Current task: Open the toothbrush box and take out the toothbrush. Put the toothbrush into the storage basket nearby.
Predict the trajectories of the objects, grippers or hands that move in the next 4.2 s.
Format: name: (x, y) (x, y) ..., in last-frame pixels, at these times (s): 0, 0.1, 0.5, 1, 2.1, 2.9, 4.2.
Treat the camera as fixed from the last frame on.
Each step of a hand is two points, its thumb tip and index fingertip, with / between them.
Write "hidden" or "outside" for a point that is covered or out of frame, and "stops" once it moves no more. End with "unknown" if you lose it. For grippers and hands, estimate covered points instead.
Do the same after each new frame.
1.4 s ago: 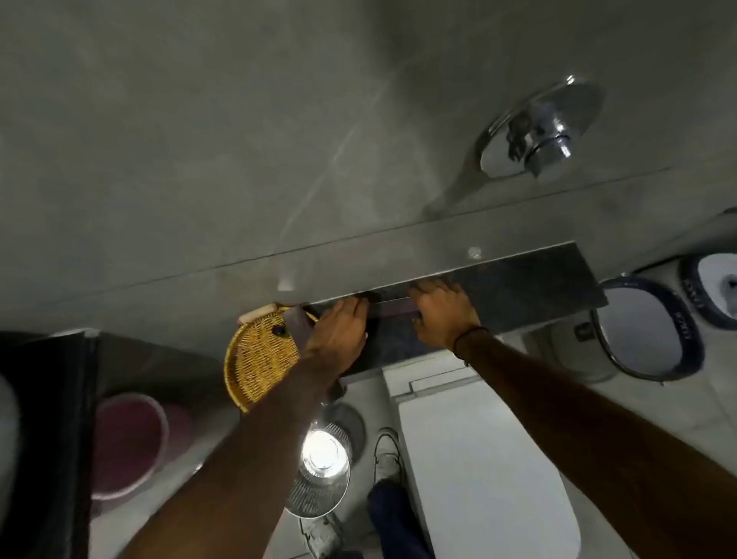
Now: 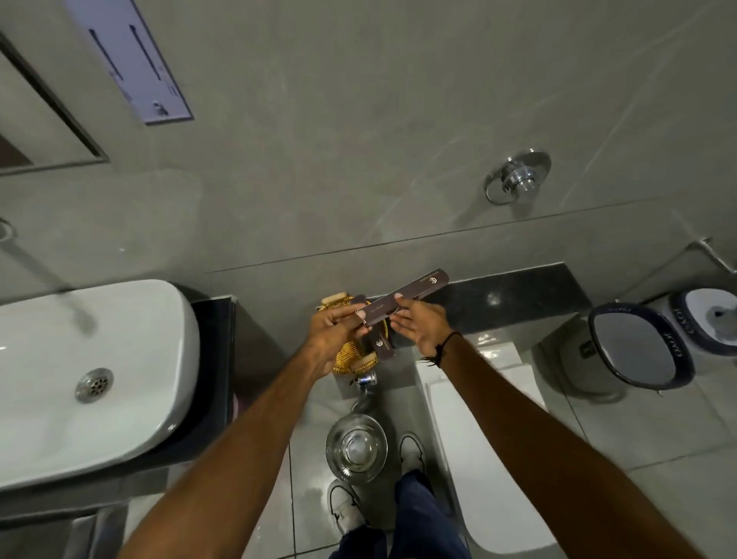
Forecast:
long brown toothbrush box: (403, 296) (400, 293) (394, 267) (341, 247) (326, 229) hidden (334, 407)
white toothbrush: hidden hidden hidden hidden hidden (303, 309) (353, 326)
small toothpaste tube: hidden hidden hidden hidden (306, 298) (280, 330) (325, 340)
left hand: (364, 317)/(365, 309) (359, 317)/(360, 306) (339, 307)/(349, 295) (308, 299)/(322, 301) (291, 278)/(311, 282) (253, 307)/(266, 328) (320, 330)/(316, 335)
right hand: (394, 298)/(395, 305) (392, 295)/(393, 301) (384, 270)/(387, 275) (323, 268)/(340, 261) (308, 247)/(328, 242) (353, 387)/(363, 360) (362, 332)/(365, 340)

